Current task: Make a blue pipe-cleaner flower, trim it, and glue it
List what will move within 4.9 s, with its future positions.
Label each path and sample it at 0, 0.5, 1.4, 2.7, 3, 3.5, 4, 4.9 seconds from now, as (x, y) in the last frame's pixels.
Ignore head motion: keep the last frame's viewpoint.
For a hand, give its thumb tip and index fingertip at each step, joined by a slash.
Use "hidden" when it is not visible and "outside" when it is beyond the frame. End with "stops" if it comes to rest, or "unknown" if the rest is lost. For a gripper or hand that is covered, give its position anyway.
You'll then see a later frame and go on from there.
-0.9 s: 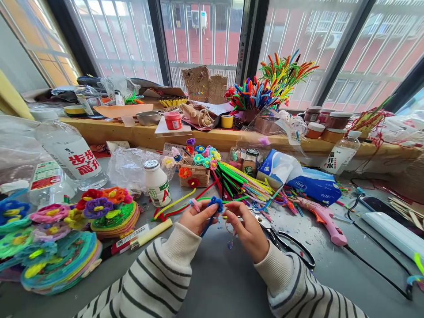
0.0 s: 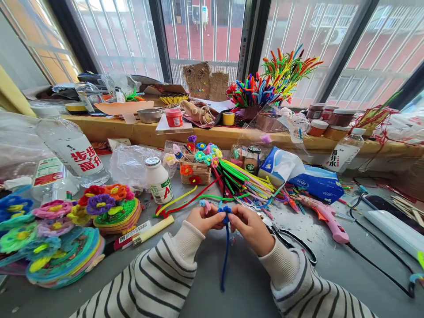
blue pipe-cleaner flower: (227, 217) (225, 216) (225, 217) (229, 219) (227, 219) (231, 197) (223, 202) (227, 209)
left hand: (230, 215)/(222, 217) (227, 211)/(220, 213) (228, 213)/(222, 216) (230, 216)/(226, 217) (229, 216)/(226, 215) (229, 210)/(227, 201) (225, 204)/(223, 204) (234, 217)/(231, 212)
right hand: (229, 214)/(230, 221) (230, 215)/(231, 217) (227, 218)/(226, 218) (231, 215)/(234, 221) (232, 217)/(232, 218) (241, 200)/(243, 202) (231, 206)/(231, 210) (235, 206)/(232, 205)

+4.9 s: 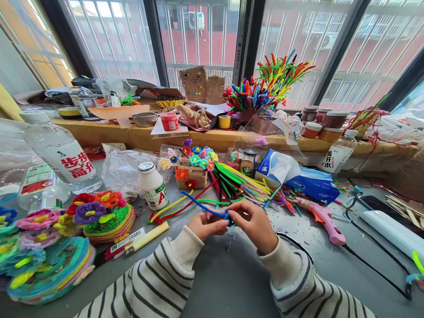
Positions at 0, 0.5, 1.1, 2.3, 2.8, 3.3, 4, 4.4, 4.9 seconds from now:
left hand: (230, 223)/(227, 218) (225, 217)/(221, 213) (225, 213)/(221, 211) (222, 215)/(218, 210) (221, 215)/(214, 208) (223, 217)/(216, 206) (223, 220)/(222, 214) (223, 216)/(216, 210) (222, 213)/(219, 211)
right hand: (231, 211)/(228, 210) (227, 214)/(226, 212) (227, 216)/(222, 216) (226, 218)/(225, 221) (228, 214)/(226, 219) (224, 218)/(223, 217) (227, 219)/(226, 222) (227, 214)/(224, 212) (228, 215)/(225, 213)

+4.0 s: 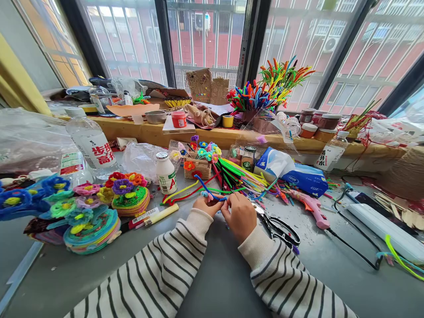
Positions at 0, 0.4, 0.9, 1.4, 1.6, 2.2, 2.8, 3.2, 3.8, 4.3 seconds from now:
blue pipe-cleaner flower: (217, 198) (220, 196) (223, 197) (222, 199) (222, 200) (221, 201) (222, 201) (226, 209) (226, 213) (222, 216)
left hand: (224, 202)/(224, 198) (225, 199)/(219, 195) (224, 196)/(221, 195) (224, 196)/(219, 197) (225, 197)/(219, 197) (223, 195)/(221, 197) (224, 196)/(221, 197) (229, 204)/(227, 204) (230, 209)/(230, 205) (226, 210)/(228, 201)
right hand: (228, 202)/(227, 204) (228, 198)/(225, 196) (229, 199)/(226, 198) (226, 202)/(225, 200) (226, 202)/(225, 202) (225, 202)/(222, 203) (226, 201)/(223, 200) (228, 198)/(225, 201) (227, 200)/(226, 203) (234, 193)/(229, 196)

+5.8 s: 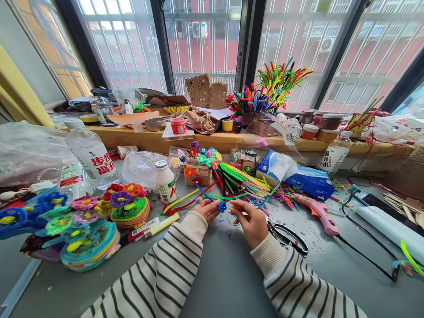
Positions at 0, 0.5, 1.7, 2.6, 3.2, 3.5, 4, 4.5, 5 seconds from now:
left hand: (218, 201)/(213, 200) (221, 204)/(216, 202) (225, 206)/(217, 204) (224, 208)/(217, 204) (219, 204)/(215, 200) (216, 200)/(215, 199) (221, 202)/(219, 201) (222, 205)/(219, 202) (219, 207)/(221, 199)
right hand: (233, 210)/(229, 205) (233, 209)/(229, 208) (231, 210)/(232, 210) (233, 208)/(234, 206) (239, 205)/(237, 209) (242, 203)/(238, 208) (233, 213)/(228, 203) (234, 210)/(232, 208) (234, 209)/(232, 209)

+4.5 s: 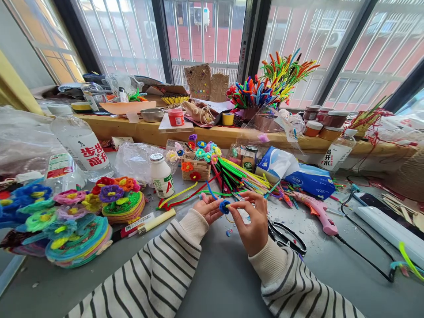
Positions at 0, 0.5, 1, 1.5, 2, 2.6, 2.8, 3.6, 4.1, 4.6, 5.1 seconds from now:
blue pipe-cleaner flower: (224, 206) (226, 207) (225, 207) (225, 209) (228, 215) (232, 225) (232, 225) (231, 225) (218, 212) (220, 214) (216, 209)
small yellow pipe-cleaner piece: (225, 206) (227, 206) (228, 207) (228, 209) (234, 203) (229, 206) (228, 206) (228, 206) hidden hidden hidden
right hand: (233, 208)/(231, 207) (233, 208)/(231, 207) (234, 206)/(232, 203) (232, 208)/(231, 208) (237, 201)/(236, 203) (233, 204)/(231, 205) (233, 205)/(230, 206) (233, 204)/(231, 206) (230, 206)/(226, 201) (222, 216)/(220, 216) (246, 210)/(242, 212)

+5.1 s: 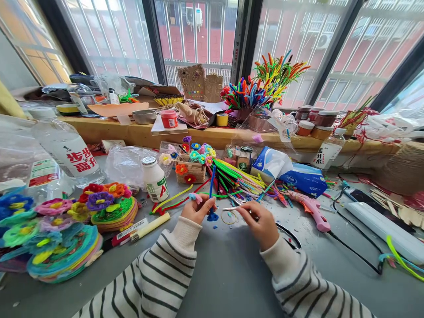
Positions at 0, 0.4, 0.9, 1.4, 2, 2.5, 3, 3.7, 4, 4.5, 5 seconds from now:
blue pipe-cleaner flower: (212, 211) (213, 218) stops
pink hot glue gun: (312, 208) (312, 206) (310, 204) (317, 196) (328, 193) (315, 199) (314, 201) (313, 202) (316, 201) (327, 197) (313, 196)
left hand: (216, 199)/(214, 204) (220, 202)/(216, 206) (220, 203)/(217, 208) (219, 203)/(217, 208) (218, 203)/(216, 207) (235, 211)/(236, 203) (316, 249)/(300, 219) (313, 242)/(293, 216) (313, 242)/(294, 217) (315, 243)/(293, 217) (258, 218)/(253, 217)
right hand: (241, 211)/(238, 213) (311, 208)/(321, 210) (304, 207)/(317, 207) (312, 204)/(324, 201) (324, 204)/(341, 193) (308, 210)/(322, 200) (309, 212)/(321, 201) (308, 213)/(320, 203) (313, 213)/(322, 202) (319, 208)/(336, 200) (312, 207)/(317, 202)

